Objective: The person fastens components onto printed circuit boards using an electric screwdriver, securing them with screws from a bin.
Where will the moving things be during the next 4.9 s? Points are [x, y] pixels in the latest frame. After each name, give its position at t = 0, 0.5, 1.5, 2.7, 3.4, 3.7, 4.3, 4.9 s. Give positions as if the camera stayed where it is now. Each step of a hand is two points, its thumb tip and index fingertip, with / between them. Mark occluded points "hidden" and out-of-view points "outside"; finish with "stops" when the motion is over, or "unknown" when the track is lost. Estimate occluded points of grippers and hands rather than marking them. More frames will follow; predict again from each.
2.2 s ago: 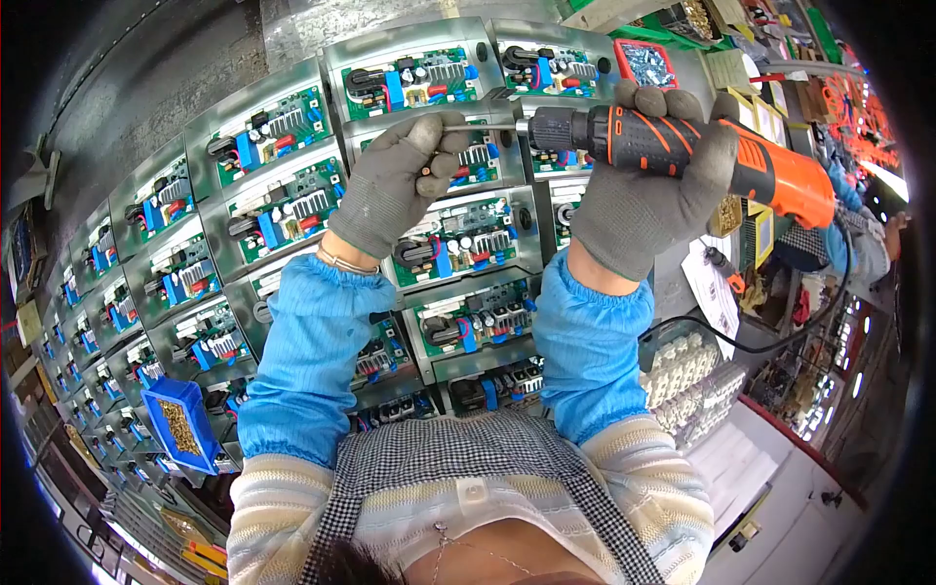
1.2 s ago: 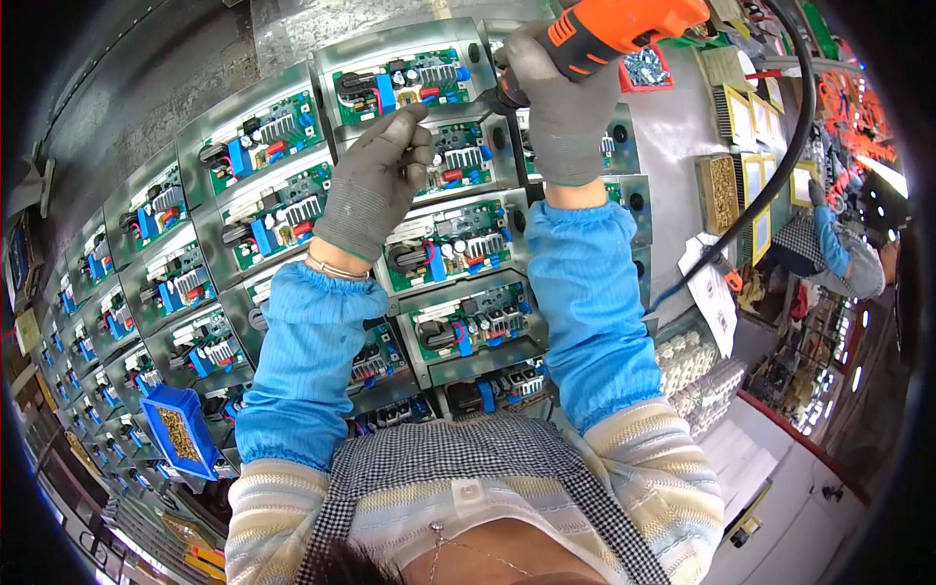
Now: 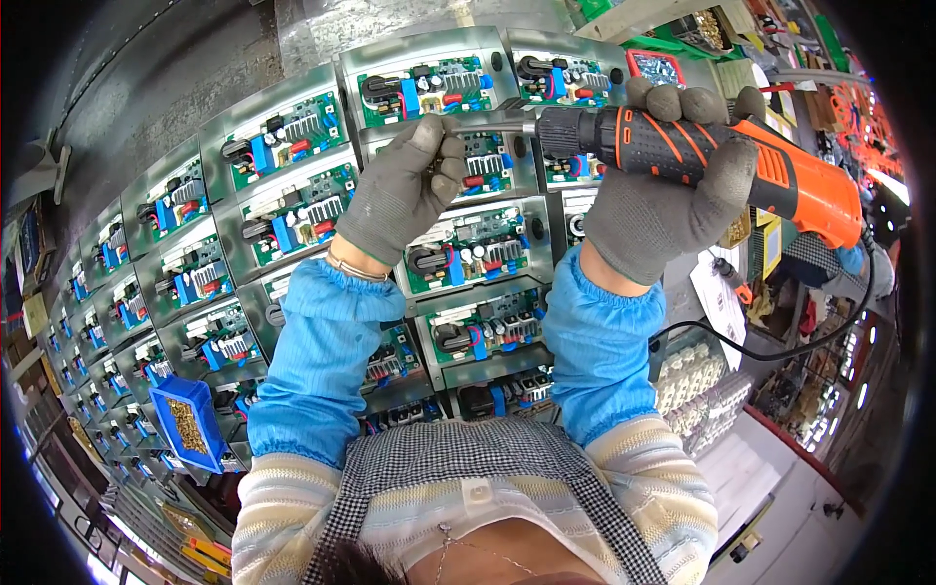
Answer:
orange and black electric screwdriver: [705, 154] [690, 128] [655, 81] [593, 9] [656, 41] [649, 44] [652, 62] [636, 59]
left hand: [423, 118]/[455, 125] [443, 120]/[462, 123] [396, 99]/[390, 86] [391, 100]/[392, 84] [359, 65]/[399, 78] [348, 70]/[390, 85] [376, 78]/[406, 108] [404, 108]/[410, 101]
right hand: [750, 169]/[753, 101] [717, 110]/[691, 71] [604, 50]/[664, 29] [534, 13]/[546, 13] [691, 27]/outside [690, 32]/outside [696, 48]/[692, 4] [672, 26]/[647, 16]

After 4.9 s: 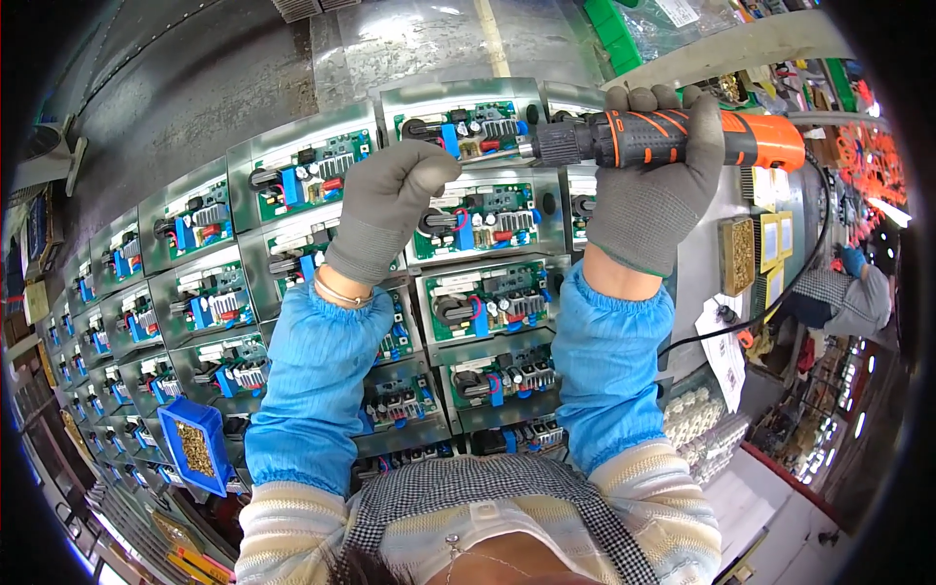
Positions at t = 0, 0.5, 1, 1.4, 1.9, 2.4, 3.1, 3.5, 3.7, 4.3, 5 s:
orange and black electric screwdriver: [676, 139] [659, 77] [593, 23] [577, 6] [851, 207] outside outside [643, 493] [719, 415] [500, 27] outside
left hand: [451, 167]/[453, 155] [395, 150]/[403, 126] [393, 132]/[397, 122] [390, 128]/[390, 120] [334, 163]/[377, 164] [263, 396]/[289, 373] [240, 449]/[278, 436] [347, 418]/[367, 402] [362, 338]/[374, 311] [297, 204]/[329, 199] [323, 197]/[353, 192]
right hand: [715, 113]/[689, 94] [623, 51]/[630, 49] [552, 23]/[571, 19] [532, 22]/outside [807, 166]/[790, 102] unknown

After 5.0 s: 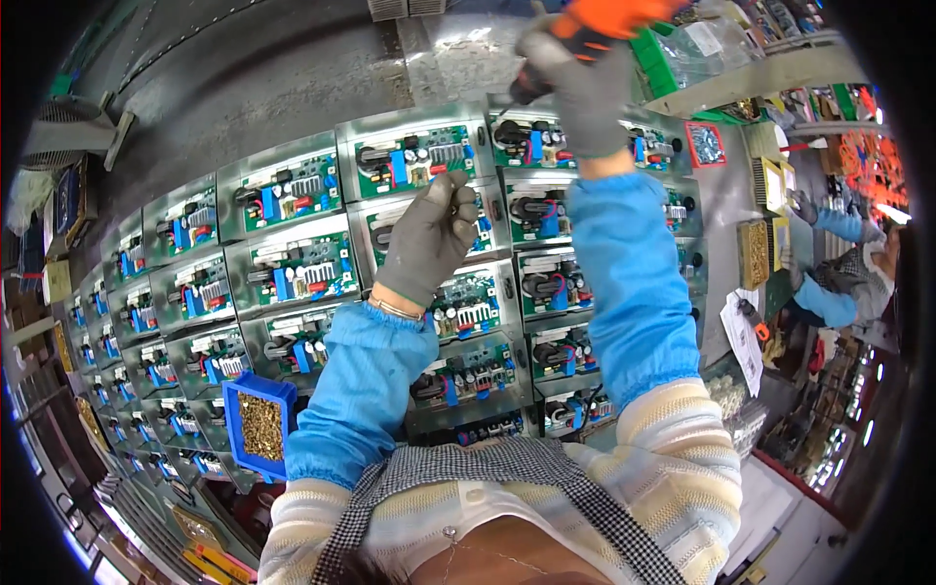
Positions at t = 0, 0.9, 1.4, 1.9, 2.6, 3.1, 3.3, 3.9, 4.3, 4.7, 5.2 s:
orange and black electric screwdriver: [585, 29] [660, 171] [646, 145] [599, 149] [654, 103] [687, 191] [687, 193] [696, 198] [690, 201] [693, 210] [692, 212]
left hand: [436, 177]/[460, 176] [428, 175]/[455, 180] [437, 198]/[459, 178] [448, 205]/[466, 185] [448, 189]/[465, 182] [450, 186]/[478, 185] [454, 189]/[484, 186] [475, 203]/[495, 200] stops
right hand: [543, 44]/[542, 38] [643, 156]/[667, 104] [593, 128]/[615, 104] [528, 170]/[558, 85] [573, 121]/[574, 87] [695, 194]/[697, 117] [700, 195]/[702, 121] [717, 187]/[713, 141] [706, 188]/[703, 147] [715, 201]/[719, 152] [709, 201]/[712, 152]

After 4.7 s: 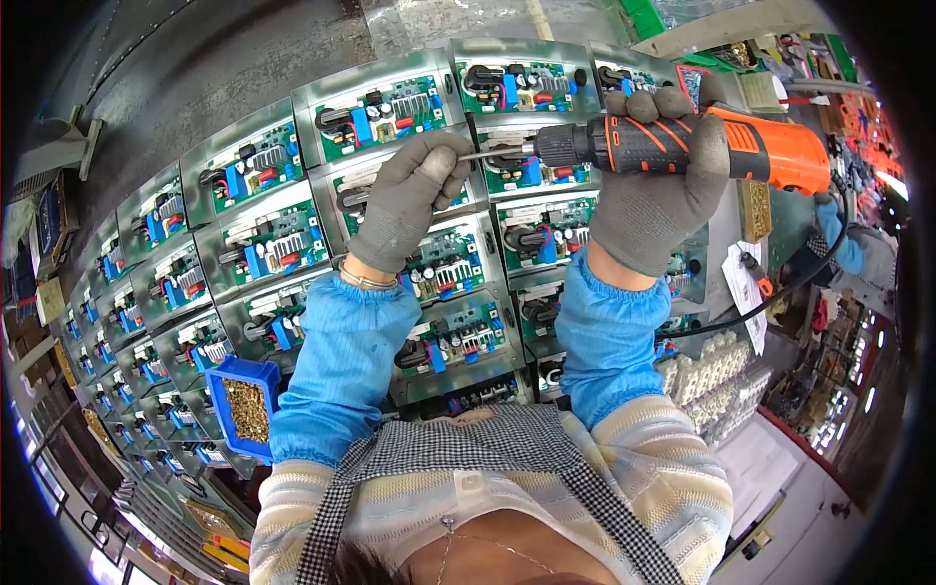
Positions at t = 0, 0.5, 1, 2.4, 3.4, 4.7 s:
orange and black electric screwdriver: [687, 146] [687, 148] [641, 118] [608, 94] [684, 147] [619, 105]
left hand: [446, 152]/[467, 146] [447, 149]/[467, 146] [417, 133]/[436, 130] [399, 142]/[418, 123] [425, 137]/[447, 155] [421, 142]/[440, 138]
right hand: [713, 133]/[713, 83] [706, 133]/[705, 83] [579, 94]/[605, 69] [555, 94]/[543, 90] [692, 147]/[710, 70] [540, 97]/[566, 68]

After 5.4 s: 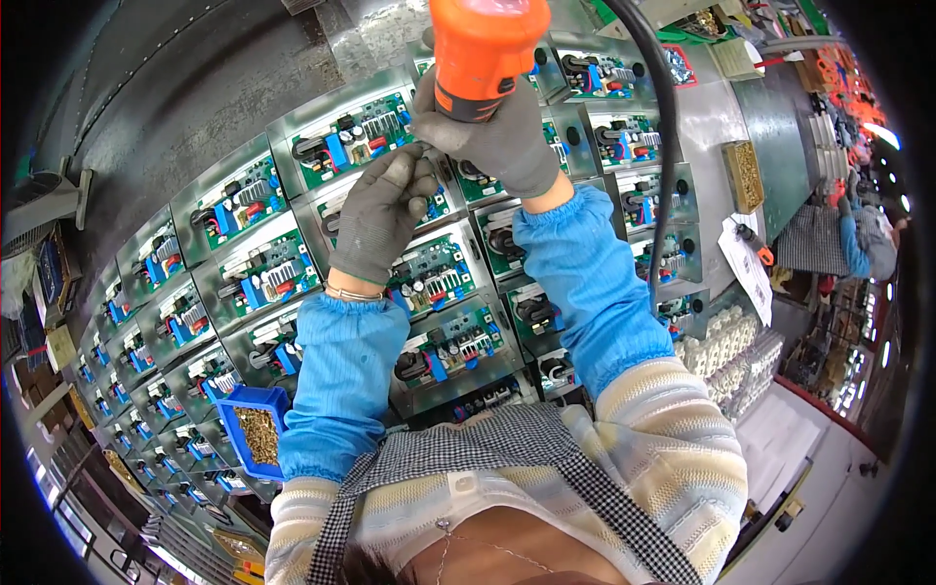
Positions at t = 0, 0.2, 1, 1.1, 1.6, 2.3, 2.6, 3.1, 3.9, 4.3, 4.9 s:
orange and black electric screwdriver: [480, 58] [527, 45] [518, 39] [548, 39] [458, 50] [637, 108] [622, 102] [622, 108] [619, 157] [605, 164] [671, 182]
left hand: [398, 155]/[419, 147] [403, 156]/[420, 147] [392, 155]/[415, 152] [394, 156]/[416, 155] [390, 158]/[413, 156] [377, 153]/[405, 152] [377, 151]/[408, 159] [381, 151]/[409, 159] [399, 169]/[411, 151] [394, 163]/[407, 149] [389, 167]/[417, 155]
right hand: [416, 133]/[423, 74] [456, 92]/[464, 70] [458, 94]/[456, 68] [484, 73]/[483, 36] [426, 120]/[426, 95] [616, 110]/[635, 18] [609, 99]/[620, 26] [616, 97]/[625, 38] [553, 162]/[601, 91] [515, 176]/[572, 100] [592, 205]/[628, 77]

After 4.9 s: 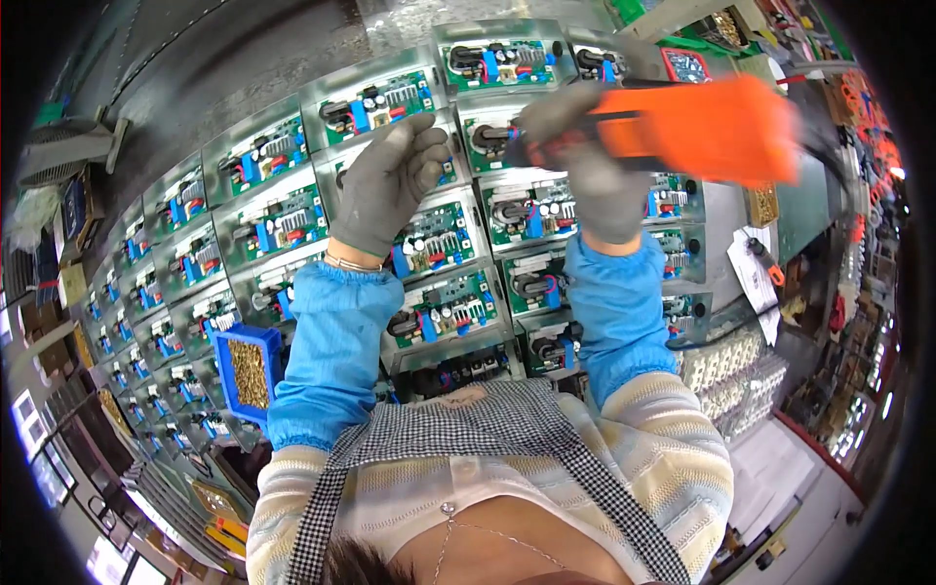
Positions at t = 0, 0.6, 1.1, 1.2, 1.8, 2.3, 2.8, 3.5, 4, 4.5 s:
orange and black electric screwdriver: [643, 132] [712, 248] [698, 250] [693, 247] [621, 175] [517, 139] [628, 149] [761, 305] [732, 429] [687, 397]
handful of brass screws: hidden hidden hidden hidden hidden hidden hidden [241, 385] [384, 361] [443, 367]
left hand: [400, 126]/[428, 120] [442, 200]/[466, 220] [441, 210]/[467, 220] [438, 212]/[466, 219] [261, 331]/[240, 306] [253, 383]/[235, 354] [254, 367]/[247, 355] [226, 385]/[228, 362] [355, 357]/[376, 326] [418, 332]/[456, 330]
right hand: [566, 147]/[604, 43] [711, 262]/[735, 166] [694, 248]/[719, 178] [688, 243]/[711, 176] [568, 170]/[594, 136] [466, 179]/[477, 151] [571, 175]/[577, 112] [773, 363]/[796, 204] [752, 471]/[810, 339] [683, 428]/[727, 301]

